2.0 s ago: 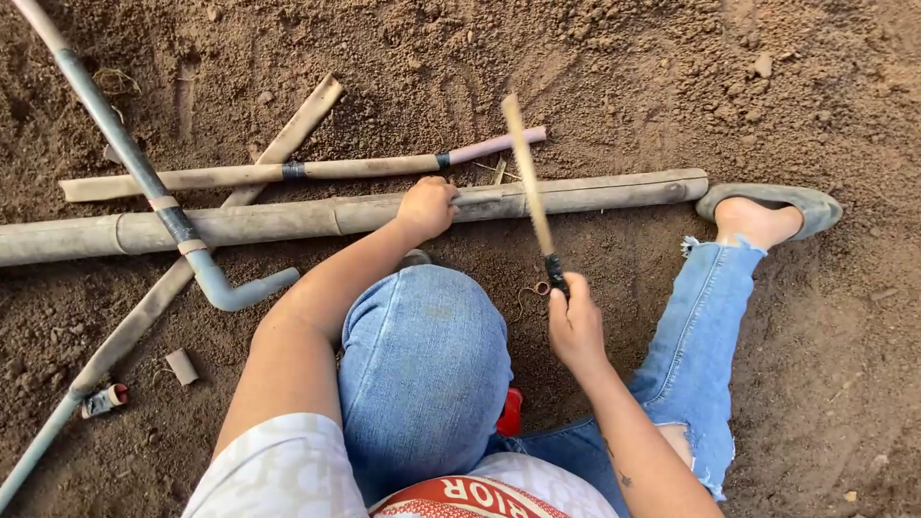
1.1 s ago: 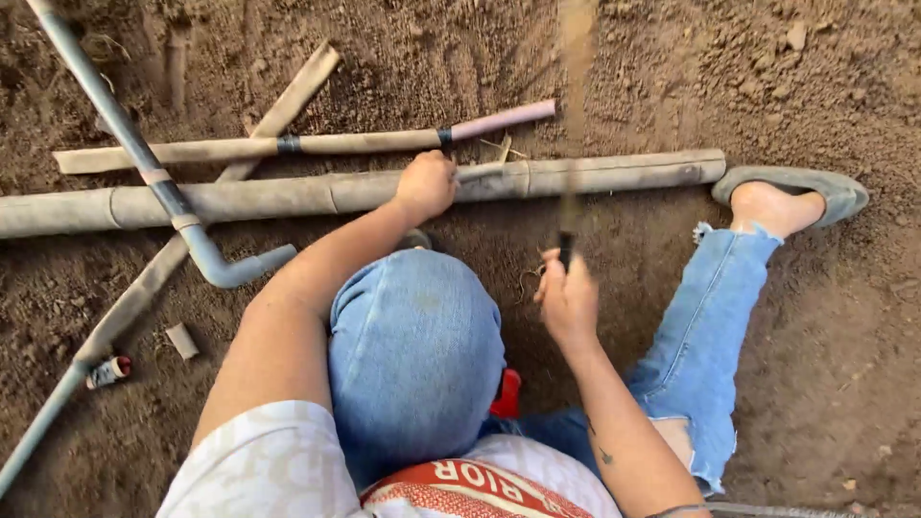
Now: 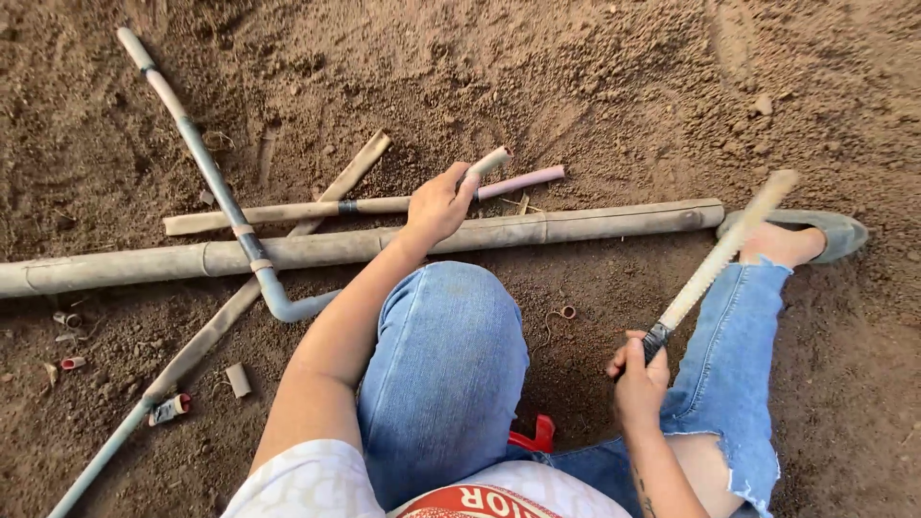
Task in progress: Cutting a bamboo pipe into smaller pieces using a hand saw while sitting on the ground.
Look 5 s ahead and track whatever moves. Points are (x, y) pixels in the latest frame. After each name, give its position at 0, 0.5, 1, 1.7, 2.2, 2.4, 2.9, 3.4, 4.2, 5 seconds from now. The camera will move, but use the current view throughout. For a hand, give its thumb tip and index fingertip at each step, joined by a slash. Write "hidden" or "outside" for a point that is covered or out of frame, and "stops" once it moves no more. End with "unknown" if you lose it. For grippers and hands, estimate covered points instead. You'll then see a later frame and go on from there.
saw blade with black taped handle: (708, 273) outside outside (758, 288) (507, 194) (432, 209) (369, 267) (340, 272) (292, 245) (411, 245)
short grey pipe piece: (476, 171) (506, 148) (551, 130) (450, 196) (283, 250) (248, 231) (227, 244) (211, 295) (177, 319) (358, 279)
left hand: (474, 178)/(471, 180) (499, 138)/(496, 184) (553, 124)/(528, 175) (455, 201)/(413, 229) (275, 254)/(272, 292) (250, 248)/(270, 259) (225, 264)/(230, 269) (204, 320)/(214, 307) (158, 347)/(190, 323) (350, 293)/(330, 296)
right hand: (636, 344)/(630, 337) (818, 507)/(825, 485) outside (665, 404)/(652, 388) (538, 316)/(518, 312) (503, 309)/(476, 309) (468, 335)/(442, 330) (438, 330)/(417, 328) (416, 302)/(396, 303) (506, 342)/(478, 338)

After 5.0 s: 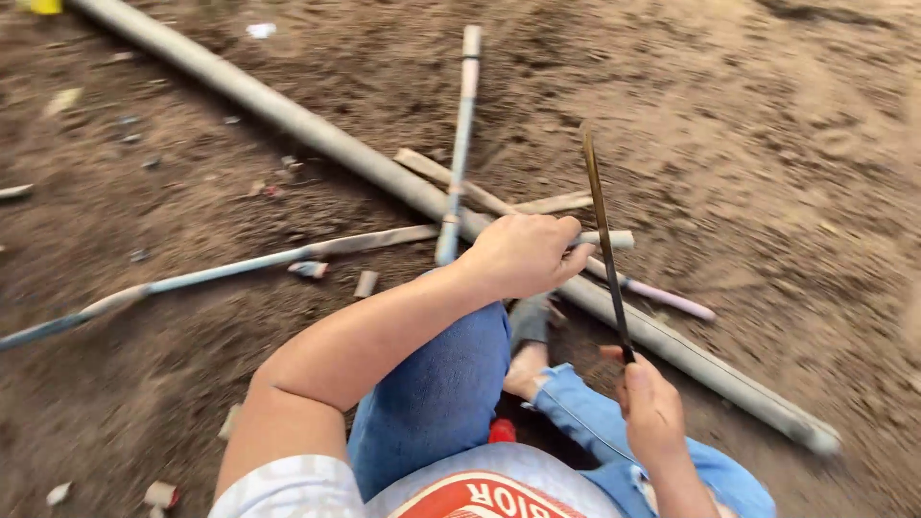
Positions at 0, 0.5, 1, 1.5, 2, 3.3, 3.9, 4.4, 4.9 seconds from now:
saw blade with black taped handle: (607, 252) (696, 327) (708, 327) (683, 333) (666, 344) (635, 327) (644, 317) (640, 314) (628, 311)
short grey pipe piece: (590, 239) (683, 304) (695, 328) (681, 318) (677, 295) (637, 290) (641, 312) (638, 297) (628, 278)
left hand: (582, 243)/(554, 239) (680, 303)/(648, 294) (689, 337)/(660, 320) (681, 322)/(644, 307) (681, 299)/(636, 295) (638, 298)/(600, 291) (639, 320)/(603, 310) (636, 304)/(599, 294) (624, 293)/(590, 281)
right hand: (636, 368)/(605, 354) (685, 453)/(654, 431) (682, 458)/(652, 442) (662, 459)/(639, 432) (657, 462)/(634, 436) (641, 442)/(611, 421) (643, 436)/(613, 416) (638, 434)/(611, 412) (622, 440)/(597, 414)

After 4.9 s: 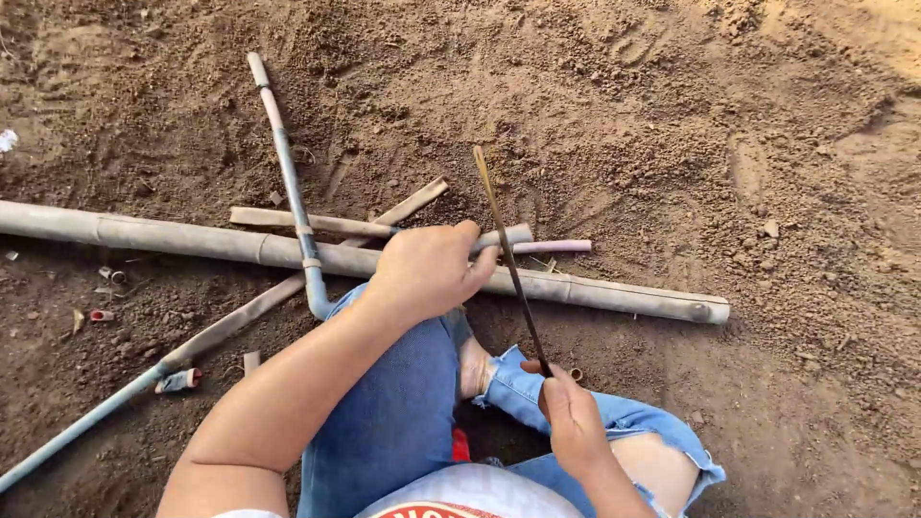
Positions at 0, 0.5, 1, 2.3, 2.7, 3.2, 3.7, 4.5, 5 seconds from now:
saw blade with black taped handle: (512, 266) (524, 275) (529, 271) (539, 282) (538, 287) (533, 298) (528, 304) (525, 286) (514, 291)
short grey pipe piece: (492, 240) (502, 254) (508, 243) (514, 246) (510, 243) (501, 249) (499, 252) (510, 264) (488, 246)
left hand: (493, 256)/(463, 257) (501, 259)/(476, 254) (504, 256)/(477, 257) (510, 258)/(491, 258) (505, 256)/(492, 259) (499, 258)/(483, 260) (496, 261)/(480, 262) (505, 268)/(483, 270) (489, 259)/(469, 267)
right hand: (550, 382)/(525, 368) (556, 385)/(532, 370) (558, 382)/(533, 371) (571, 395)/(546, 376) (564, 397)/(540, 390) (568, 417)/(562, 374) (569, 427)/(563, 385) (564, 401)/(556, 364) (559, 404)/(549, 369)

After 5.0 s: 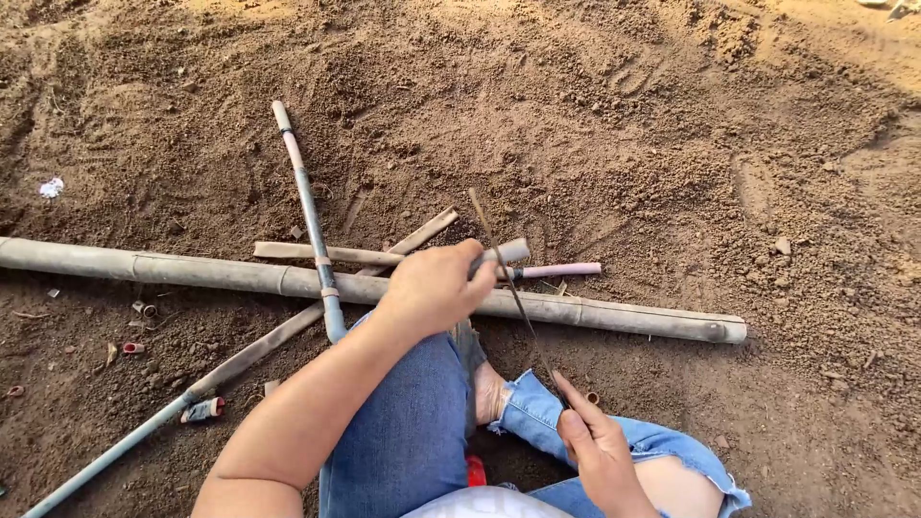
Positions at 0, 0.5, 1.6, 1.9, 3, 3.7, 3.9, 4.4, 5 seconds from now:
saw blade with black taped handle: (518, 302) (523, 303) (520, 300) (517, 291) (527, 283) (521, 292) (522, 272) (526, 265) (522, 285)
short grey pipe piece: (489, 258) (498, 267) (494, 263) (491, 251) (513, 283) (499, 269) (514, 282) (520, 277) (503, 261)
left hand: (491, 269)/(472, 278) (493, 274)/(474, 281) (496, 275)/(475, 281) (491, 269)/(473, 275) (509, 287)/(487, 290) (498, 277)/(476, 279) (512, 286)/(489, 289) (517, 291)/(494, 291) (500, 272)/(482, 277)
right hand: (566, 414)/(555, 379) (571, 416)/(559, 381) (567, 409)/(557, 373) (566, 406)/(557, 370) (565, 397)/(557, 362) (567, 403)/(558, 367) (564, 391)/(556, 355) (567, 391)/(559, 354) (568, 403)/(559, 366)

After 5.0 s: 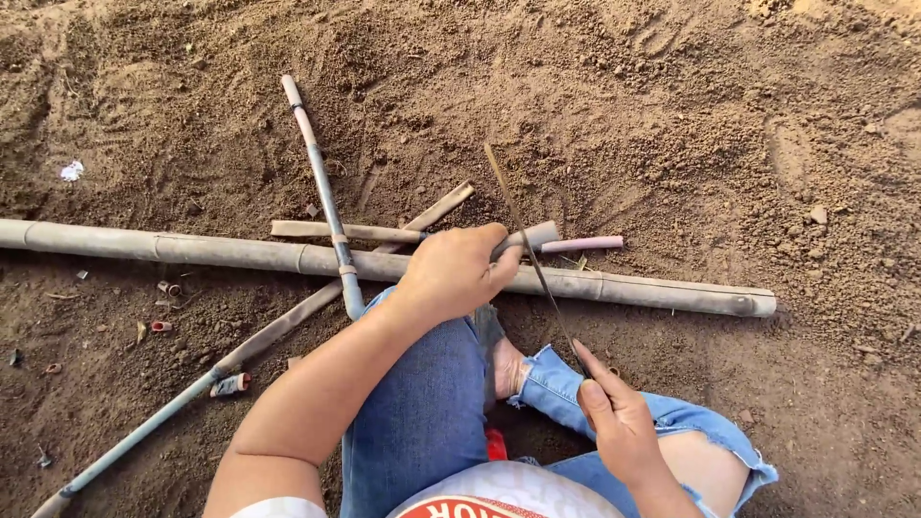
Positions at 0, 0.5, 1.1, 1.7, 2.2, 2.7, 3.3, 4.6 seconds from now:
saw blade with black taped handle: (537, 266) (525, 262) (535, 275) (536, 274) (529, 284) (539, 289) (544, 267) (546, 286)
short grey pipe piece: (517, 242) (503, 231) (512, 245) (518, 255) (505, 243) (515, 250) (539, 266) (529, 254)
left hand: (514, 253)/(495, 258) (502, 245)/(485, 253) (508, 258)/(493, 258) (514, 262)/(498, 266) (503, 262)/(485, 266) (516, 261)/(498, 263) (538, 278)/(513, 276) (529, 272)/(507, 272)

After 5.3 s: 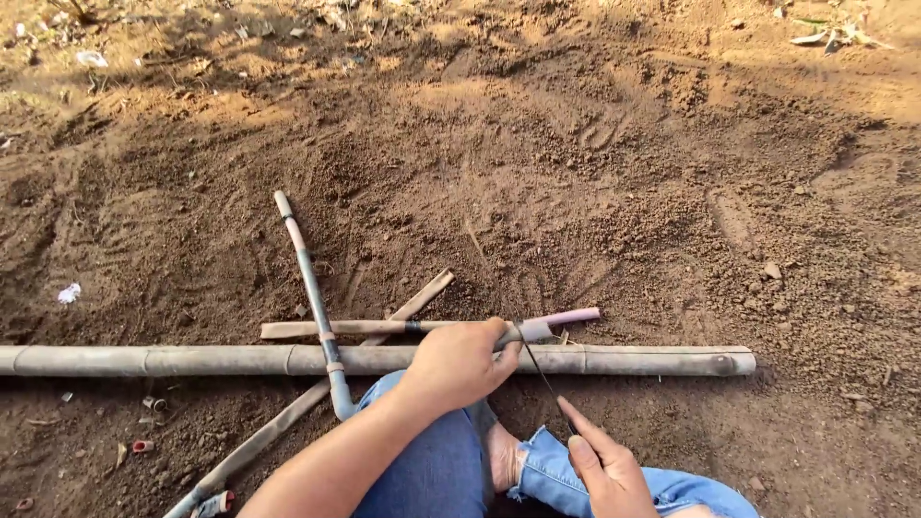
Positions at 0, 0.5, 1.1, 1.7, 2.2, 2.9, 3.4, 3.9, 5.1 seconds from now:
saw blade with black taped handle: (520, 334) (514, 341) (553, 323) (530, 344) (535, 353) (531, 349) (538, 353) (532, 367) (525, 357)
short grey pipe piece: (512, 334) (483, 305) (494, 312) (496, 314) (505, 330) (488, 299) (487, 301) (479, 298) (497, 323)
left hand: (508, 343)/(489, 342) (490, 325)/(471, 332) (496, 322)/(480, 323) (496, 321)/(485, 321) (503, 341)/(490, 329) (489, 311)/(477, 305) (484, 310)/(470, 321) (480, 314)/(468, 320) (496, 335)/(480, 333)
right hand: (575, 444)/(563, 404) (575, 453)/(565, 414) (592, 454)/(579, 413) (582, 459)/(569, 422) (588, 465)/(575, 431) (584, 467)/(572, 430) (586, 473)/(572, 435) (587, 480)/(575, 442) (581, 468)/(569, 431)

